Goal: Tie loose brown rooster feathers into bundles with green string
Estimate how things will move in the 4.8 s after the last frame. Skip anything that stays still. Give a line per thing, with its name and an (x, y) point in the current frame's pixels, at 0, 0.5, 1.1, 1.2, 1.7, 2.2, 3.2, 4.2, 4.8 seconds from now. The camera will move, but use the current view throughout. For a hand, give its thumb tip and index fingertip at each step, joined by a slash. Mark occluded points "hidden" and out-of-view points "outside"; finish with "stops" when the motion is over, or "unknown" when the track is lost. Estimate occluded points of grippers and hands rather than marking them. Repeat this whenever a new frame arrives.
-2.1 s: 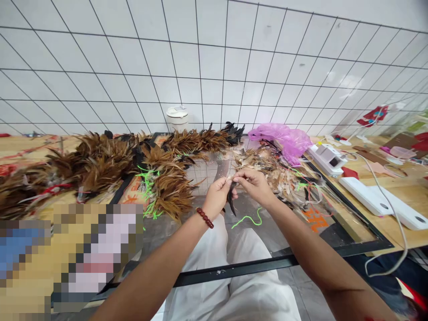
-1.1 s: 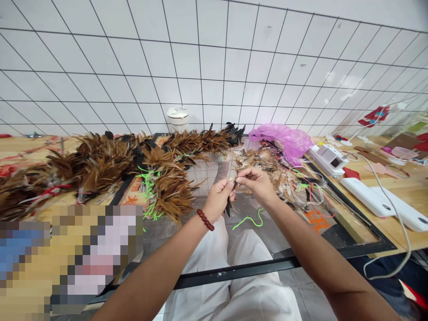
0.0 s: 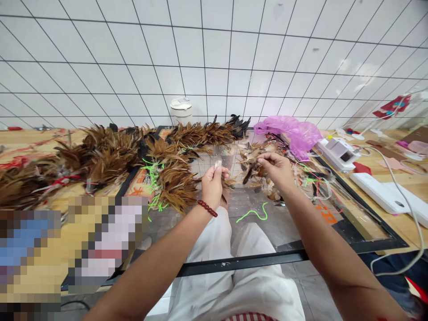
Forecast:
small bundle of brown rooster feathers: (223, 185) (224, 183) (233, 182) (232, 181) (234, 179) (235, 182) (233, 167) (229, 135) (232, 148)
piece of green string: (253, 212) (253, 212) (253, 212) (253, 212) (253, 212) (253, 212) (249, 216) (237, 136) (245, 127)
single dark brown feather: (250, 172) (241, 170) (239, 175) (239, 175) (238, 179) hidden hidden hidden hidden
left hand: (223, 164)/(226, 171) (224, 166)/(228, 171) (240, 174)/(238, 183) (238, 173)/(236, 183) (235, 170)/(235, 176) (241, 173)/(239, 182) (234, 150)/(232, 158) (237, 127)/(235, 137) (250, 119)/(245, 133)
right hand: (257, 159)/(258, 160) (254, 164)/(252, 165) (243, 168)/(243, 170) (242, 169)/(243, 170) (242, 170)/(244, 173) (241, 173)/(238, 167) (261, 212)/(261, 215) (235, 122)/(234, 122) (243, 117)/(246, 123)

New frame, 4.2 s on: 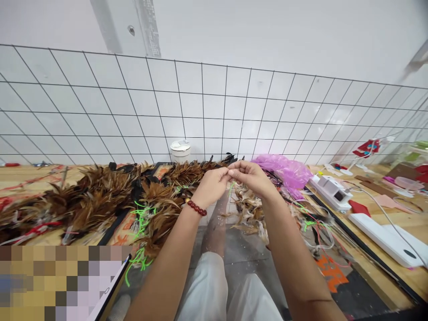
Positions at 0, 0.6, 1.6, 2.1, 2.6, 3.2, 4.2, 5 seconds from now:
small bundle of brown rooster feathers: (224, 181) (227, 198) (227, 189) (227, 185) (230, 187) (222, 194) (220, 191) (224, 202)
piece of green string: (231, 185) (237, 181) (233, 184) hidden hidden (225, 175) (224, 176) (231, 183)
left hand: (231, 174)/(230, 183) (242, 172)/(238, 183) (235, 177)/(241, 177) (225, 175)/(232, 177) (231, 181)/(234, 188) (228, 171)/(230, 176) (228, 172)/(226, 171) (243, 182)/(236, 183)
right hand: (229, 171)/(228, 168) (236, 169)/(239, 173) (234, 171)/(234, 173) (231, 176)/(229, 171) (245, 172)/(237, 175) (239, 176)/(234, 179) (234, 182)/(231, 186) (238, 170)/(239, 173)

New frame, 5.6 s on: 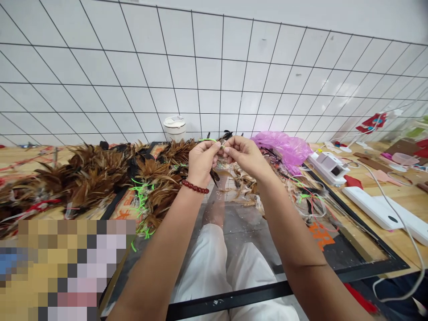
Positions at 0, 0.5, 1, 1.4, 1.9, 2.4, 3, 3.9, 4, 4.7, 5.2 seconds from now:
small bundle of brown rooster feathers: (216, 167) (218, 168) (221, 173) (229, 183) (223, 167) (225, 169) (227, 178) (225, 178) (225, 178) (228, 174) (229, 172)
piece of green string: (210, 140) (219, 146) (232, 149) (240, 145) (221, 136) (227, 137) (234, 144) (236, 148) (235, 148) (238, 153) (226, 150)
left hand: (222, 144)/(219, 147) (224, 143)/(221, 150) (237, 152)/(233, 151) (242, 155)/(239, 157) (229, 137)/(225, 143) (235, 142)/(229, 144) (238, 149)/(234, 153) (242, 155)/(239, 159) (242, 153)/(238, 158) (238, 153)/(231, 149) (225, 145)/(224, 141)
right hand: (223, 150)/(225, 151) (228, 150)/(224, 146) (238, 158)/(239, 158) (239, 158)/(240, 159) (240, 155)/(237, 160) (235, 147)/(232, 150) (240, 151)/(240, 154) (245, 140)/(235, 141) (242, 143)/(234, 143) (240, 147)/(236, 150) (227, 148)/(226, 148)

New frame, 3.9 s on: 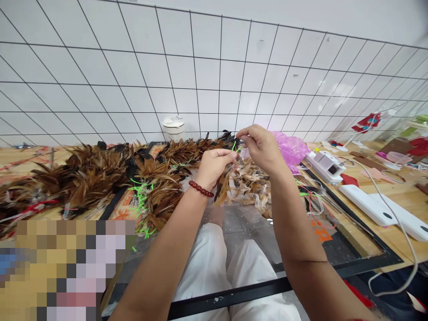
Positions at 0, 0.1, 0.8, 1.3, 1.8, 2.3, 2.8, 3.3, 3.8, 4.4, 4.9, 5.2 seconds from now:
small bundle of brown rooster feathers: (225, 177) (224, 177) (226, 173) (225, 171) (217, 172) (204, 168) (197, 173) (212, 174) (217, 169) (238, 161) (166, 164) (186, 176)
piece of green string: (235, 147) (234, 147) (237, 152) (226, 149) (224, 149) (219, 141) (213, 146) (228, 149) (225, 143) (202, 154) (188, 160) (176, 168)
left hand: (241, 154)/(238, 158) (241, 152)/(237, 157) (238, 152)/(230, 148) (224, 145)/(223, 140) (223, 143)/(228, 143) (215, 137)/(216, 136) (210, 128)/(207, 132) (230, 143)/(226, 142) (232, 152)/(227, 154) (239, 160)/(238, 158) unknown
right hand: (244, 139)/(234, 140) (241, 142)/(233, 143) (239, 146)/(235, 149) (227, 147)/(225, 147) (223, 145)/(225, 145) (225, 146)/(223, 149) (222, 157)/(221, 164) (230, 154)/(231, 149) (232, 149)/(234, 150) (242, 158)/(235, 157) (189, 153)/(190, 155) (183, 161)/(188, 164)

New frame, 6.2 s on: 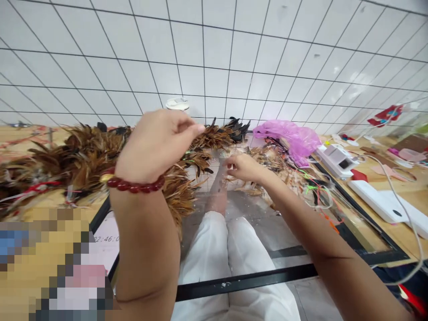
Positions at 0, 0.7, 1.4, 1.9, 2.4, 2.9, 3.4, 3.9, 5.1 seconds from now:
small bundle of brown rooster feathers: (199, 163) (180, 154) hidden hidden hidden (202, 160) stops
small light brown feather: hidden hidden hidden hidden (266, 155) (255, 155) (249, 152) stops
left hand: (202, 128)/(198, 141) (145, 101)/(154, 115) (255, 118)/(258, 116) (254, 144)/(251, 147) (255, 148)/(254, 149) (250, 158)/(250, 162) (248, 155)/(249, 155) (250, 153)/(249, 155) (248, 158)/(248, 160)
right hand: (226, 171)/(221, 167) (193, 156)/(190, 153) (251, 177)/(245, 177) (257, 190)/(254, 187) (272, 145)/(274, 146) (260, 153)/(261, 155) (255, 147)/(254, 143) (256, 148)/(252, 145) (253, 148)/(252, 147)

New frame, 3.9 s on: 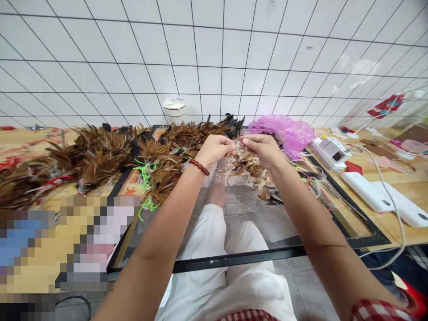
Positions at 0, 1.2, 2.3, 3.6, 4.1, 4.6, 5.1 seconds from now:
small light brown feather: (237, 145) (236, 147) (239, 140) (241, 141) (223, 147) (229, 148) (229, 144)
left hand: (237, 147)/(236, 148) (236, 151)/(236, 153) (244, 143)/(242, 145) (246, 137)/(242, 143) (227, 138)/(224, 144) (234, 140)/(230, 146) (233, 133)/(229, 141)
right hand: (241, 141)/(240, 139) (239, 142)/(240, 141) (240, 138)/(239, 138) (244, 138)/(243, 140) (233, 168)/(230, 167) (242, 146)/(236, 145) (239, 141)/(237, 139)

